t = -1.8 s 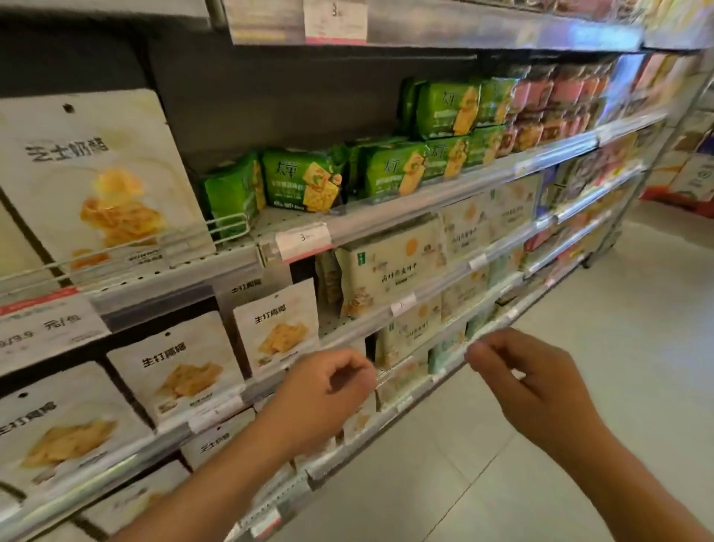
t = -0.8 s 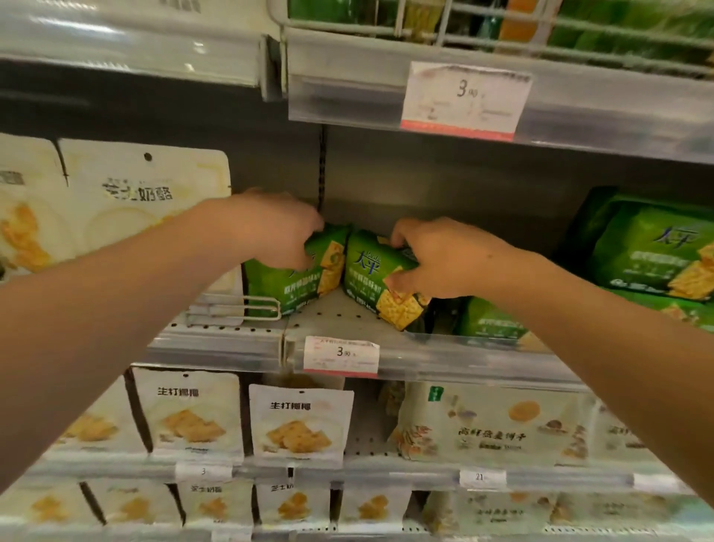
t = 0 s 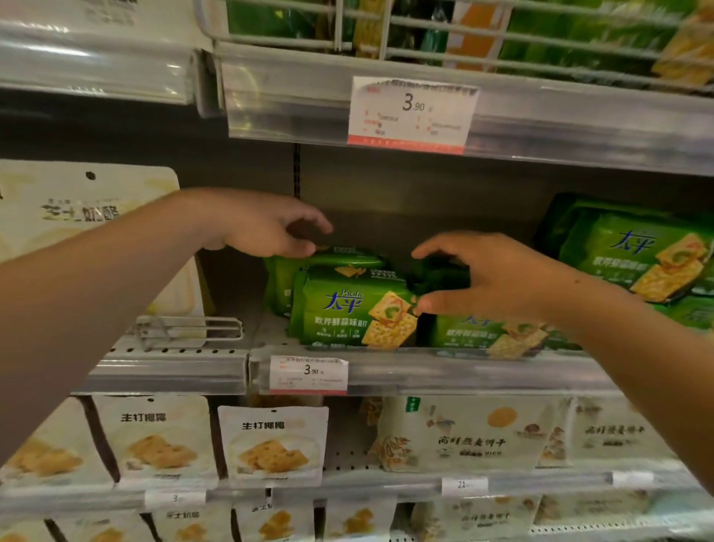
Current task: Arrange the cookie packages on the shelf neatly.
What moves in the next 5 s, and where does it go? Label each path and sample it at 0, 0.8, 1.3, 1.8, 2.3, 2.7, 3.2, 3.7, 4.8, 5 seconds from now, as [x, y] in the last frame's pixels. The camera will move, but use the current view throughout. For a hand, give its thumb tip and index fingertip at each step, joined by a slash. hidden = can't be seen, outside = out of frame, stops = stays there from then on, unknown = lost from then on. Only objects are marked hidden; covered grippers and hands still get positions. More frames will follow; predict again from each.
green cracker pack: [307, 272] [376, 268] [358, 269] stops
green cracker pack: [355, 310] [366, 314] [364, 314] [363, 296] stops
green cracker pack: [268, 20] [268, 20] [268, 20] [268, 20] [268, 20] [291, 30] outside [305, 32] outside outside
green cracker pack: [385, 28] [385, 28] [385, 28] [385, 28] [385, 28] [390, 19] [427, 27] [433, 38] [436, 39] [438, 41]
left hand: [321, 253]/[340, 236] [381, 310]/[389, 267] [408, 310]/[432, 217] [345, 80]/outside outside outside outside outside outside outside
right hand: [416, 305]/[404, 252] [468, 337]/[440, 255] [459, 329]/[435, 228] outside outside outside outside outside outside outside

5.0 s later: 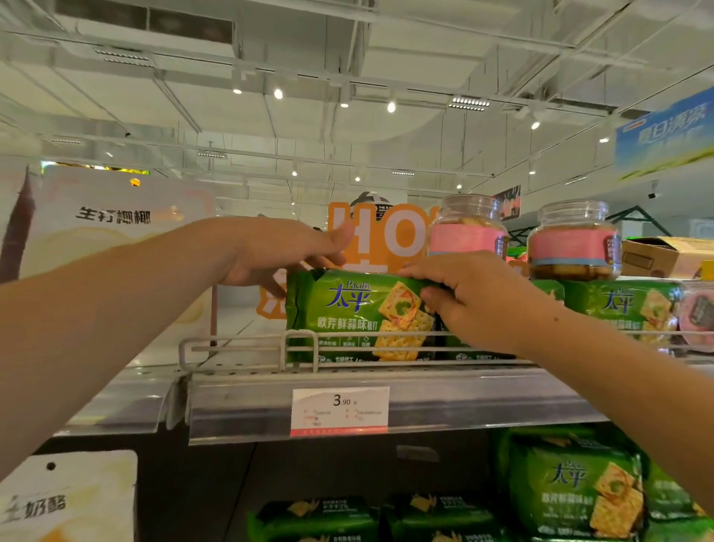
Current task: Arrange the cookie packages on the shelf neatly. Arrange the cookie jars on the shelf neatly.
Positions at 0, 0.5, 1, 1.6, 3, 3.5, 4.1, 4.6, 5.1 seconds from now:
green cracker pack: [366, 316] [367, 317] [341, 320] [341, 320] [341, 320] [341, 320] hidden hidden hidden
pink-label cookie jar: [469, 231] [469, 231] [469, 231] [469, 231] [474, 242] [598, 204] outside outside outside
pink-label cookie jar: [573, 241] [573, 241] [573, 241] [573, 241] [579, 244] [708, 228] outside outside outside
left hand: [364, 238]/[350, 272] [378, 288]/[360, 283] [453, 340]/[459, 266] [535, 382]/[491, 342] [514, 216]/[486, 207] [631, 156]/[602, 141] outside outside outside
right hand: [417, 288]/[388, 269] [419, 287]/[392, 273] [499, 302]/[477, 276] [609, 357]/[583, 330] [568, 210]/[568, 211] [707, 181]/[690, 181] outside outside outside

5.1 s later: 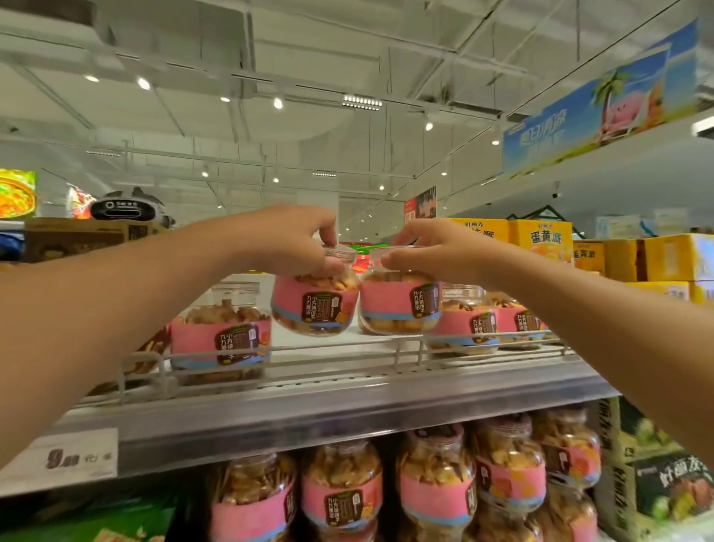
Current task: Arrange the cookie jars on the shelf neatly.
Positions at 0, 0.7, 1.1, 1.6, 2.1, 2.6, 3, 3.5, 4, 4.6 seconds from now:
pink-label cookie jar: [316, 293] [315, 328] stops
pink-label cookie jar: [399, 293] [394, 324] stops
pink-label cookie jar: [145, 355] [145, 355] [145, 355] [145, 355] [114, 340] [119, 329] [137, 325] [123, 337] [124, 338] [171, 207]
pink-label cookie jar: [221, 335] [221, 335] [221, 335] [221, 335] [221, 335] [229, 333] [229, 333] [231, 332] [231, 332] [297, 218]
left hand: [346, 265]/[334, 248] [336, 302]/[325, 282] [338, 302]/[327, 281] [189, 322]/[198, 283] [91, 340]/[120, 293] [102, 302]/[137, 288] [124, 266]/[132, 290] [134, 312]/[152, 290] [133, 308]/[155, 285] [178, 162]/[186, 151]
right hand: [379, 255]/[388, 248] [369, 288]/[383, 271] [371, 289]/[380, 271] [258, 352]/[231, 323] [197, 312]/[187, 277] [189, 292]/[193, 274] [184, 291]/[193, 279] [195, 297]/[193, 275] [187, 302]/[192, 283] [254, 166]/[265, 173]

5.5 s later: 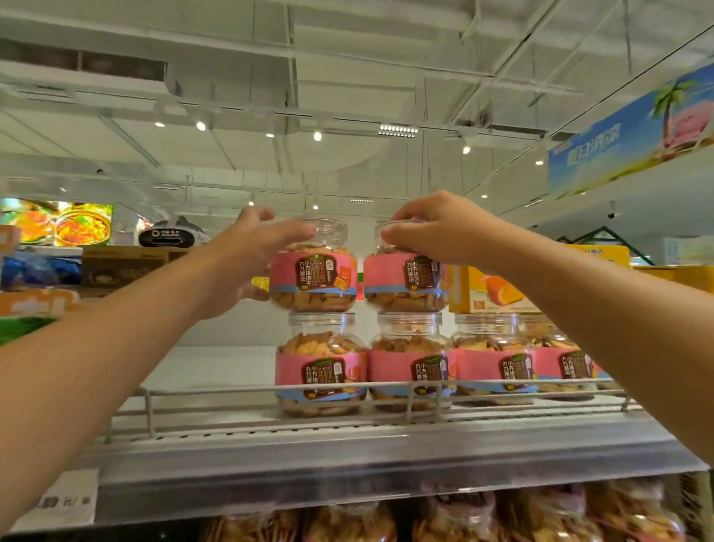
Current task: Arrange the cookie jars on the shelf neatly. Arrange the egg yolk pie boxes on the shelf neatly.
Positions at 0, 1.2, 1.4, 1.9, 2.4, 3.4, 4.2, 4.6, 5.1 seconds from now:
yellow egg yolk pie box: [496, 285] [496, 285] [496, 285] [496, 285] [496, 285] [496, 285] [546, 251] [664, 258] [685, 286]
yellow egg yolk pie box: [597, 257] [597, 257] [597, 257] [597, 257] [597, 257] [597, 257] [649, 249] outside outside
left hand: [324, 229]/[293, 213] [322, 288]/[319, 261] [392, 400]/[406, 364] [496, 429]/[500, 380] [589, 415]/[563, 378] [561, 283]/[522, 212] [556, 260]/[562, 216] [681, 272]/[679, 223] outside/[694, 262]
right hand: [382, 226]/[386, 233] [416, 233]/[419, 219] [463, 327]/[458, 316] [584, 394]/[560, 365] [644, 410]/[604, 366] [608, 274]/[611, 208] [651, 260]/[640, 204] outside outside

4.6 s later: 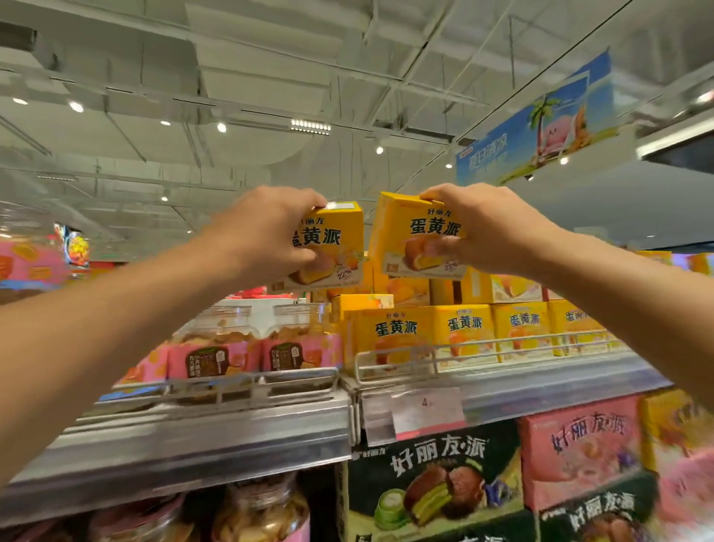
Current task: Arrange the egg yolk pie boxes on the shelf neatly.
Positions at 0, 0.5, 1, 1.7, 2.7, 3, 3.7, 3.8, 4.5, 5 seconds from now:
yellow egg yolk pie box: [319, 246] [382, 275] [382, 276] [390, 276] [383, 275] stops
yellow egg yolk pie box: [421, 236] [452, 271] [449, 275] [454, 275] [460, 274] stops
left hand: [322, 260]/[328, 209] [401, 283]/[391, 251] [396, 284]/[397, 237] [404, 284]/[407, 234] [546, 383]/[513, 321] [553, 375]/[497, 361] [635, 359]/[584, 337] [633, 358]/[586, 341] [625, 352]/[587, 340] [630, 350]/[598, 343]
right hand: [419, 245]/[419, 193] [447, 273]/[436, 236] [481, 304]/[457, 227] [486, 308]/[463, 238] [598, 352]/[585, 318] [642, 343]/[622, 318] [658, 337]/[635, 321] [667, 329]/[647, 320] [641, 266]/[630, 241] [624, 276]/[629, 248]

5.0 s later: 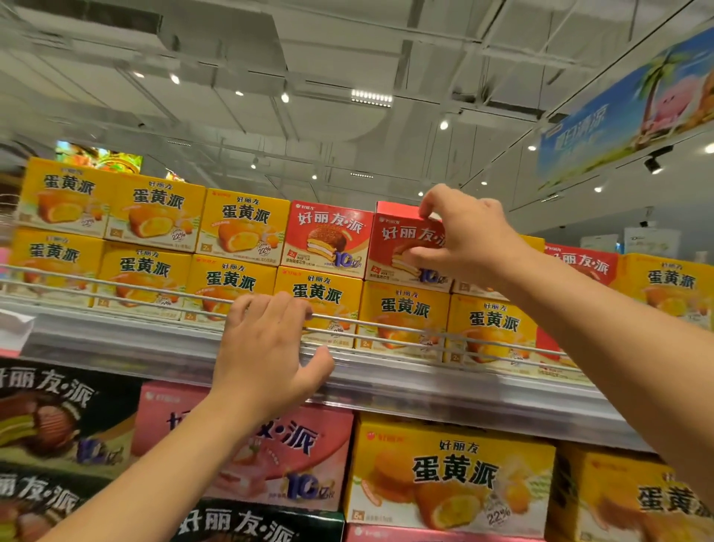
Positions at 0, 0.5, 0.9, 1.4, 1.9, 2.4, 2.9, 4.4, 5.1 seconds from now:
red chocolate pie box: [411, 246] [451, 273] [690, 400] outside outside outside [709, 270] [663, 301] [671, 295]
yellow egg yolk pie box: [665, 291] [665, 291] [665, 291] [665, 291] [693, 290] [670, 231] [587, 250] [561, 291] [597, 319]
left hand: [324, 344]/[305, 328] [333, 334]/[329, 305] [521, 344]/[518, 334] [691, 299]/[646, 235] [689, 301]/[678, 251] [692, 244]/[651, 195] [616, 258]/[564, 207] [583, 299]/[541, 239] [621, 323]/[571, 260]
right hand: [400, 252]/[421, 215] [449, 285]/[453, 226] [691, 409]/[686, 328] outside outside outside [696, 262]/[678, 235] [595, 242]/[582, 242] [627, 276]/[617, 248]

